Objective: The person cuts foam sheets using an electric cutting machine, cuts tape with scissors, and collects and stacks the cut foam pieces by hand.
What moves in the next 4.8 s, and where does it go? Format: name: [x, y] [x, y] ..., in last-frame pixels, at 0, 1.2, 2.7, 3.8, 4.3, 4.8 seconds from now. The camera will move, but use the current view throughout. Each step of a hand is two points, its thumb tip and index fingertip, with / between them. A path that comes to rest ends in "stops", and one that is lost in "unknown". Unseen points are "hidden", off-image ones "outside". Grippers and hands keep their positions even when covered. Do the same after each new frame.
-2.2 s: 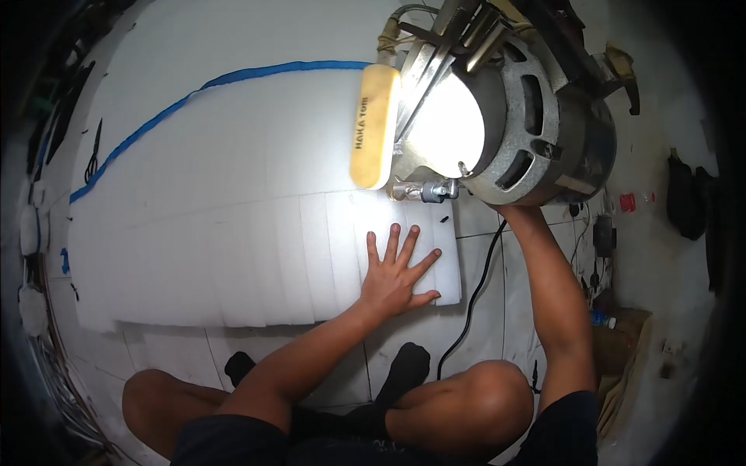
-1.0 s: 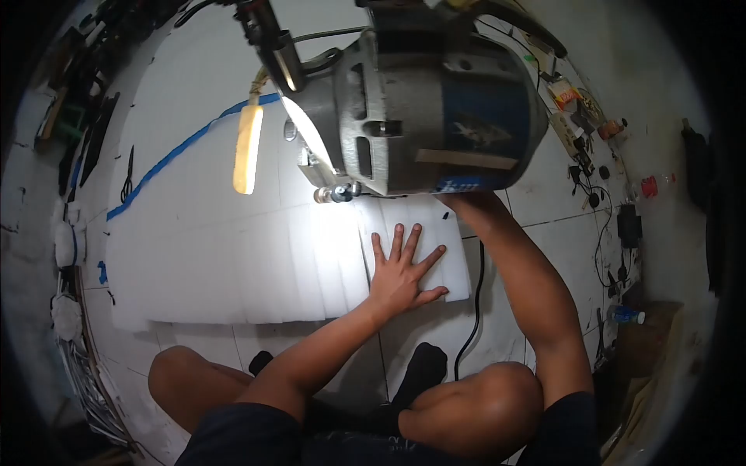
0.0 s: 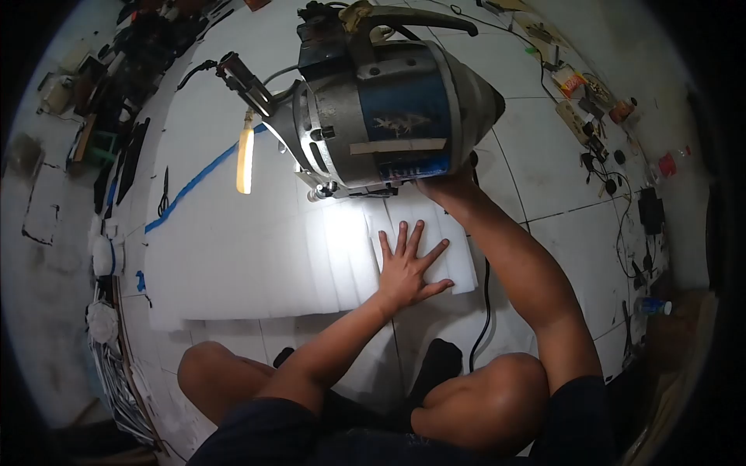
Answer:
electric cutting machine: [379, 119] [369, 136] stops
stack of white foam pieces with black mark: [422, 245] [427, 244] [429, 249] [430, 251] [435, 265] [433, 267]
left hand: [450, 284]/[446, 240] [411, 313]/[401, 319] [406, 291]/[406, 286] [412, 274]/[408, 266] [414, 290]/[411, 275] [412, 291]/[408, 277]
right hand: [402, 151]/[409, 121] [444, 251]/[450, 235] [460, 256]/[461, 246] [458, 259]/[455, 249] [466, 279]/[460, 270] [461, 277]/[458, 274]

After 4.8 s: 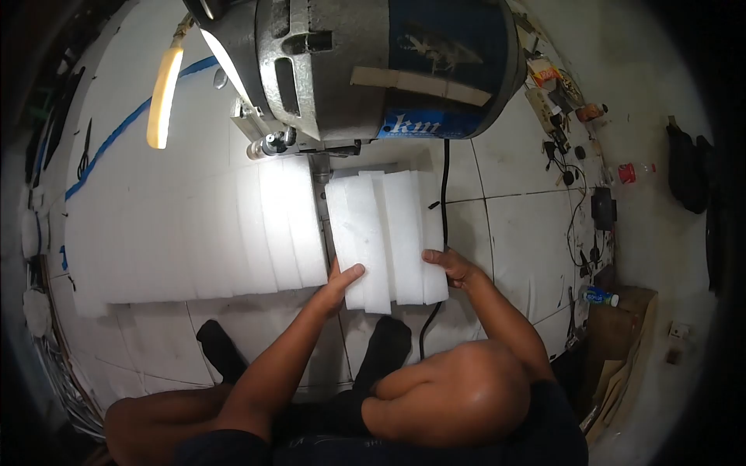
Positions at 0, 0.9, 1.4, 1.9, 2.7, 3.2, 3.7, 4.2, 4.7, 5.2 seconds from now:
electric cutting machine: [356, 72] [356, 72] [356, 72] [356, 72] [356, 72] [356, 72] [356, 72] [356, 72] [356, 72] [385, 68]
stack of white foam pieces with black mark: [387, 240] [399, 262] [380, 300] [185, 305] [105, 107] [132, 106] [140, 96] [136, 101] [114, 108] [114, 108]
left hand: [361, 267]/[352, 248] [370, 293]/[363, 264] [338, 350]/[342, 299] [144, 362]/[167, 327] [61, 134]/[87, 126] [85, 124]/[104, 127] [94, 108]/[109, 111] [82, 113]/[100, 113] [104, 181]/[98, 173] [301, 266]/[289, 212]
right hand: [421, 254]/[410, 247] [434, 286]/[415, 264] [428, 338]/[405, 299] [193, 358]/[223, 271] [74, 111]/[94, 111] [110, 91]/[140, 88] [119, 77]/[140, 80] [113, 128]/[135, 108] [404, 183]/[420, 156] [397, 129]/[410, 90]

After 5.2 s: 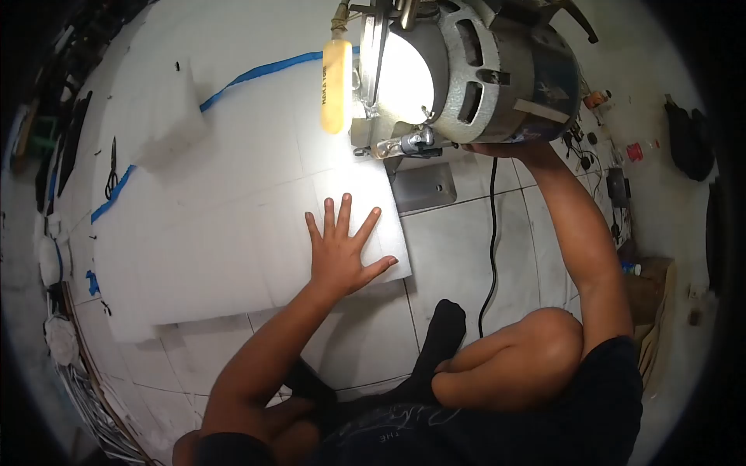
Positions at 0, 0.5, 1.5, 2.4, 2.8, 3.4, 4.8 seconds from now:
electric cutting machine: [460, 82] [459, 82] [409, 78] [364, 84] [339, 83] [308, 94] [304, 104]
stack of white foam pieces: [364, 227] [364, 227] [364, 227] [364, 227] [364, 227] [364, 227] [349, 234]
right hand: [463, 132]/[470, 99] [455, 127]/[461, 94] [431, 140]/[436, 104] [393, 143]/[398, 106] [378, 146]/[380, 107] [363, 147]/[363, 109] [381, 239]/[387, 220]

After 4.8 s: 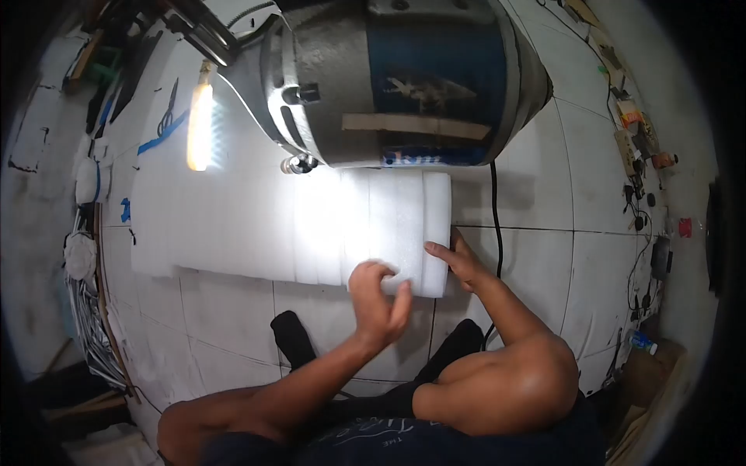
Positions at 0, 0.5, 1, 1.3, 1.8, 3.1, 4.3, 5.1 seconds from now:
stack of white foam pieces: [396, 231] [400, 233] [412, 237] [411, 237] [413, 239] [410, 254] [290, 340] [90, 219]
left hand: [402, 282]/[388, 268] [354, 274]/[367, 267] [364, 281]/[381, 273] [374, 256]/[373, 250] [381, 254]/[393, 252] [374, 274]/[394, 272] unknown
right hand: [426, 245]/[437, 226] [430, 243]/[436, 223] [453, 246]/[461, 218] [442, 258]/[455, 216] [440, 264]/[452, 212] [444, 283]/[432, 237] [348, 396]/[351, 271] [83, 242]/[129, 183]

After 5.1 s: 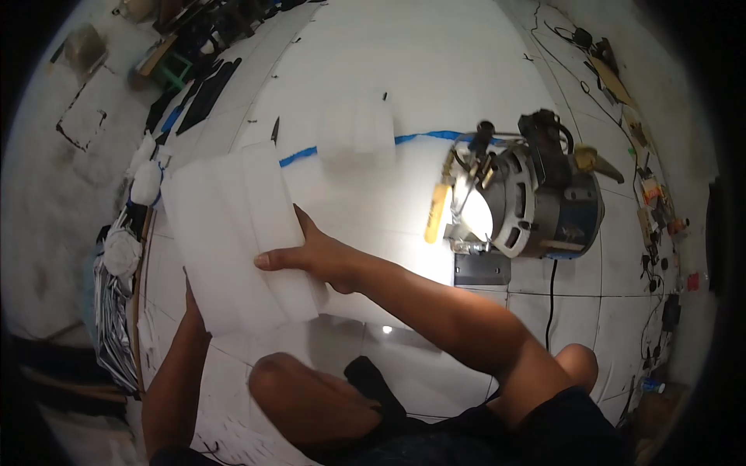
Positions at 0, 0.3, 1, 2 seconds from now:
stack of white foam pieces: [242, 239] [224, 174] [282, 144] [288, 142]
right hand: [259, 264]/[286, 217] [226, 184]/[258, 156] [278, 140]/[315, 134] [287, 140]/[299, 118]

